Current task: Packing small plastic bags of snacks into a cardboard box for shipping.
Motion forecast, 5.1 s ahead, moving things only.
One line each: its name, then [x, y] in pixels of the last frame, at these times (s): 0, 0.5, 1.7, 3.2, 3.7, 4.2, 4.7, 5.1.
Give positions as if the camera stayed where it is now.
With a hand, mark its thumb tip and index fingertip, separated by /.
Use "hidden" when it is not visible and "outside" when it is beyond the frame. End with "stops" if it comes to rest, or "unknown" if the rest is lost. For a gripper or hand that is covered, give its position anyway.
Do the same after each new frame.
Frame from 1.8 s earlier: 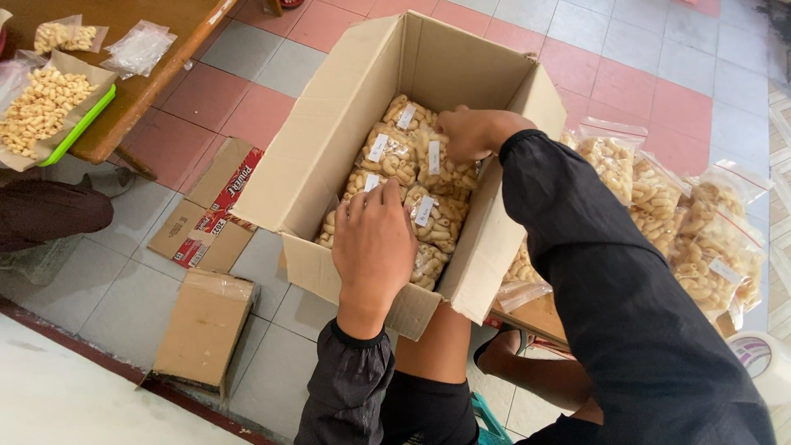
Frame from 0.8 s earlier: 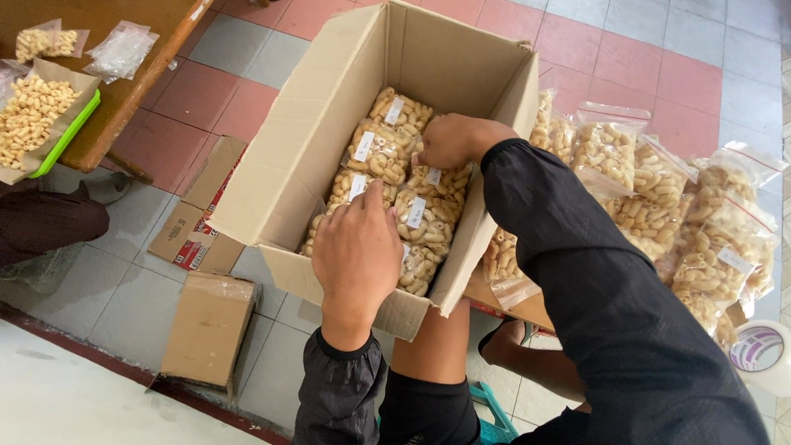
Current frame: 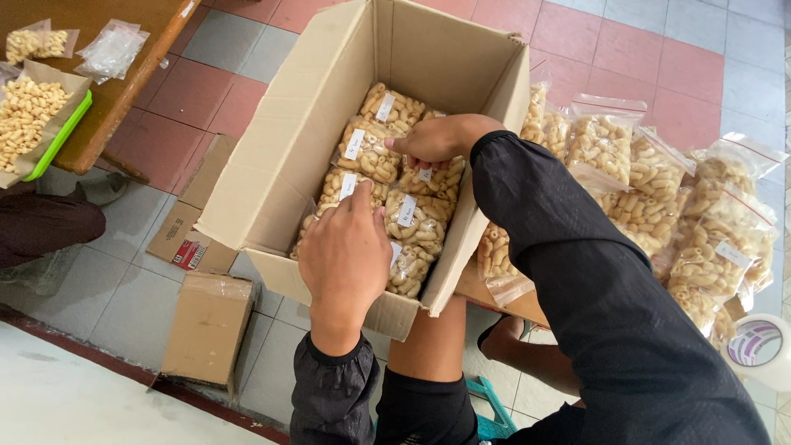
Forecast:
open cardboard box: [376, 163] [375, 162] [375, 163] [358, 165] [354, 173] [344, 165] [355, 168] [364, 178]
left hand: [376, 211]/[366, 189] [375, 213]/[366, 189] [381, 220]/[368, 194] [372, 216]/[372, 210] [480, 265]/[480, 220] [460, 259]/[478, 212] [481, 258]/[488, 215] [512, 265]/[514, 228]
right hand: [388, 138]/[413, 170] [384, 127]/[420, 185] [418, 135]/[432, 145] [641, 337]/[624, 335] [725, 375]/[717, 368] [704, 360]/[696, 357] [750, 280]/outside [724, 275]/[773, 272]

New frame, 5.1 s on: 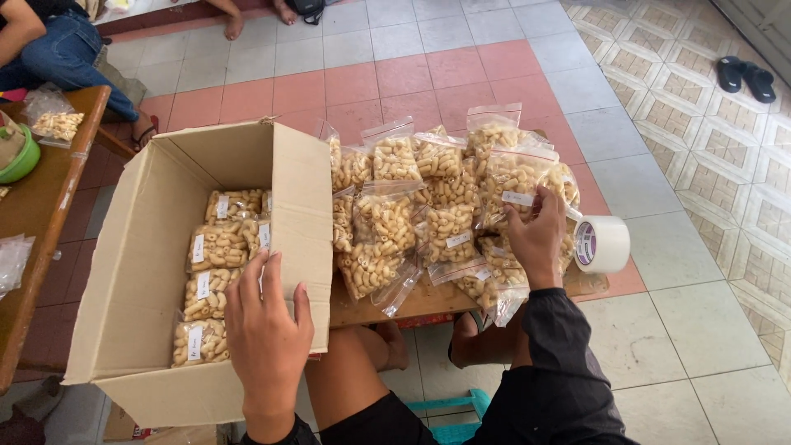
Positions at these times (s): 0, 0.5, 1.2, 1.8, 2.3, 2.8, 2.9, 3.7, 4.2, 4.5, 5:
labeled clear bag of macaroni snacks: [515, 192] [445, 250] [436, 295] [432, 301] [438, 303] [445, 311] [444, 311] [440, 305] [437, 298] [439, 301] [443, 315]
left hand: [298, 283]/[277, 256] [439, 277]/[418, 237] [412, 278]/[424, 274] [404, 273]/[407, 292] [412, 277]/[415, 292] [431, 287]/[436, 290] [431, 287]/[436, 290] [432, 287]/[430, 270] [436, 293]/[425, 263] [445, 302]/[436, 271] [449, 299]/[437, 268]
right hand: [508, 209]/[534, 190] [441, 294]/[472, 266] [447, 292]/[466, 277] [437, 298]/[447, 278] [443, 293]/[454, 275] [451, 289]/[462, 278] [448, 294]/[459, 282] [449, 289]/[470, 272] [443, 290]/[457, 276] [454, 293]/[473, 276] [470, 284]/[486, 278]

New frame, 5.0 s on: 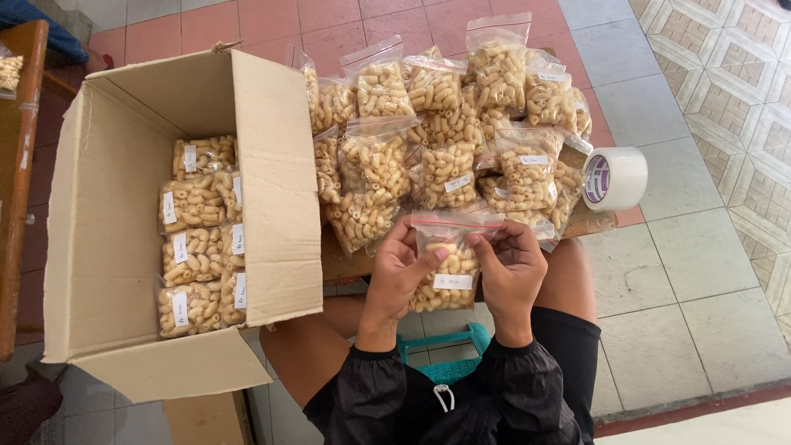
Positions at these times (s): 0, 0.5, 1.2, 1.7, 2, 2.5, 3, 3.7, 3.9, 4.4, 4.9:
labeled clear bag of macaroni snacks: [446, 266] [441, 261] [427, 254] [425, 265] [411, 275] [441, 257] [462, 239] [475, 240] [469, 240] [463, 243] [464, 236]
left hand: [454, 252]/[439, 217] [440, 245]/[426, 223] [410, 230]/[400, 215] [406, 225]/[395, 201] [378, 213]/[361, 202] [401, 213]/[377, 190] [445, 244]/[432, 202] [422, 234]/[421, 214] [431, 239]/[426, 219] [430, 245]/[422, 227] [460, 277]/[429, 219]
right hand: [475, 233]/[494, 226] [472, 239]/[485, 226] [445, 265]/[466, 239] [411, 293]/[411, 252] [402, 311]/[407, 250] [436, 293]/[470, 220] [455, 273]/[514, 202] [486, 268]/[511, 206] [483, 267]/[501, 208] [470, 277]/[504, 204] [473, 268]/[507, 218]

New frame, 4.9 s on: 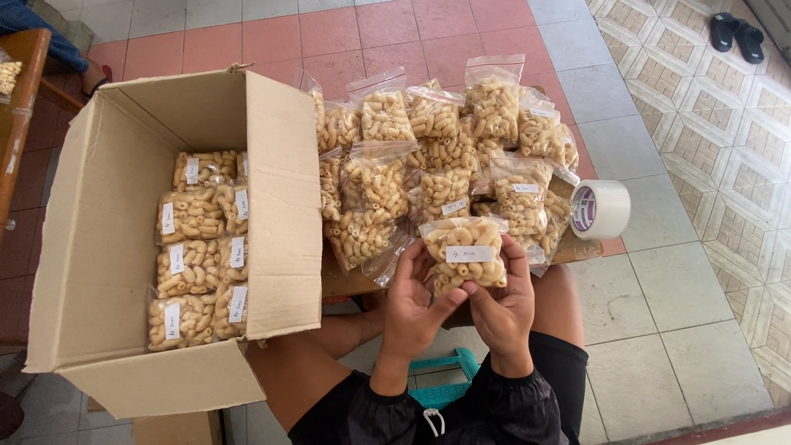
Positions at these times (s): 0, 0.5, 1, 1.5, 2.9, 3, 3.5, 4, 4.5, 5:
labeled clear bag of macaroni snacks: [463, 253] [451, 257] [449, 257] [451, 258] [452, 261] [452, 260] [444, 255] [436, 233] [357, 171] [149, 162]
left hand: [460, 292]/[430, 236] [447, 284]/[419, 236] [447, 280]/[417, 235] [439, 273]/[420, 238] [457, 283]/[426, 241] [456, 283]/[425, 241] [446, 277]/[412, 238] [437, 272]/[394, 229] [229, 257]/[195, 219] [178, 259]/[64, 233]
right hand: [470, 285]/[504, 238] [472, 283]/[494, 238] [466, 281]/[485, 240] [477, 274]/[485, 244] [485, 266]/[488, 247] [484, 268]/[488, 247] [452, 284]/[480, 240] [452, 256]/[477, 220] [387, 191]/[376, 143] [183, 162]/[152, 140]

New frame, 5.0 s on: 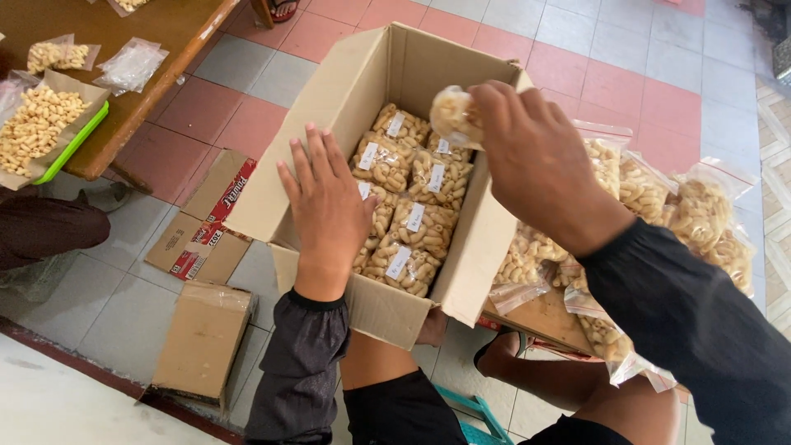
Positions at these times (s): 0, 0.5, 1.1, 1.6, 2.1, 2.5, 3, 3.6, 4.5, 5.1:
labeled clear bag of macaroni snacks: [460, 117] [391, 105] [396, 115] [391, 117] [392, 118] [392, 119] [393, 116] [393, 121] [400, 123] [400, 123]
left hand: [377, 200]/[325, 133] [379, 197]/[322, 130] [383, 190]/[325, 129] [381, 187]/[326, 126] [380, 185]/[327, 126] [379, 185]/[326, 127] [380, 185]/[328, 127] [383, 195]/[330, 132] [380, 203]/[332, 138] [417, 221]/[385, 151]
right hand: [489, 133]/[478, 101] [412, 102]/[399, 83] [414, 101]/[403, 94] [412, 122]/[390, 113] [423, 115]/[391, 112] [414, 115]/[405, 122] [420, 109]/[408, 111] [409, 119]/[405, 101] [402, 129]/[409, 129] [414, 184]/[412, 153]

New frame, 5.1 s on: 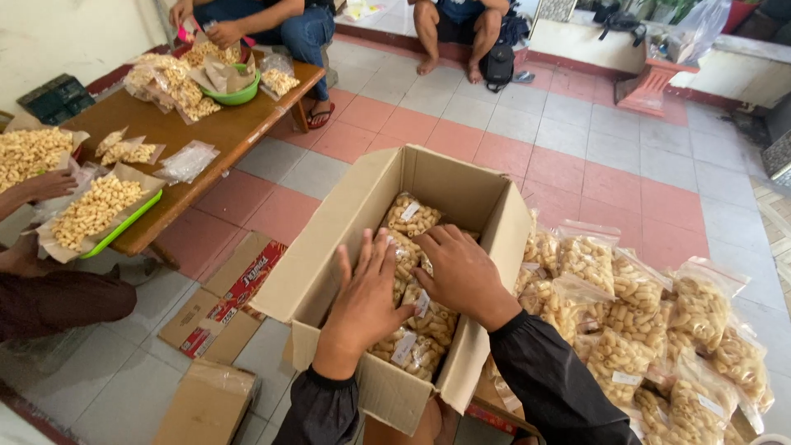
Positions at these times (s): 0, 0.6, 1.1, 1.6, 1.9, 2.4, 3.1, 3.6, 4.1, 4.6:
open cardboard box: [398, 284] [377, 271] [370, 259] stops
labeled clear bag of macaroni snacks: [702, 403] [702, 403] [702, 403] [702, 403] [702, 403] [710, 405] [615, 418] outside outside outside
left hand: [420, 307]/[393, 244] [422, 308]/[424, 267] [698, 442]/[699, 412] [710, 411]/[710, 402] [709, 412]/[719, 401] [710, 397]/[723, 388] [637, 394]/[621, 427] [584, 430]/[597, 440] [571, 430]/[583, 435] [571, 427]/[566, 402]
right hand: [418, 273]/[416, 246] [546, 362]/[541, 338] outside/[724, 435] outside outside [695, 434]/[746, 424] outside/[695, 444] outside outside outside/[631, 436]

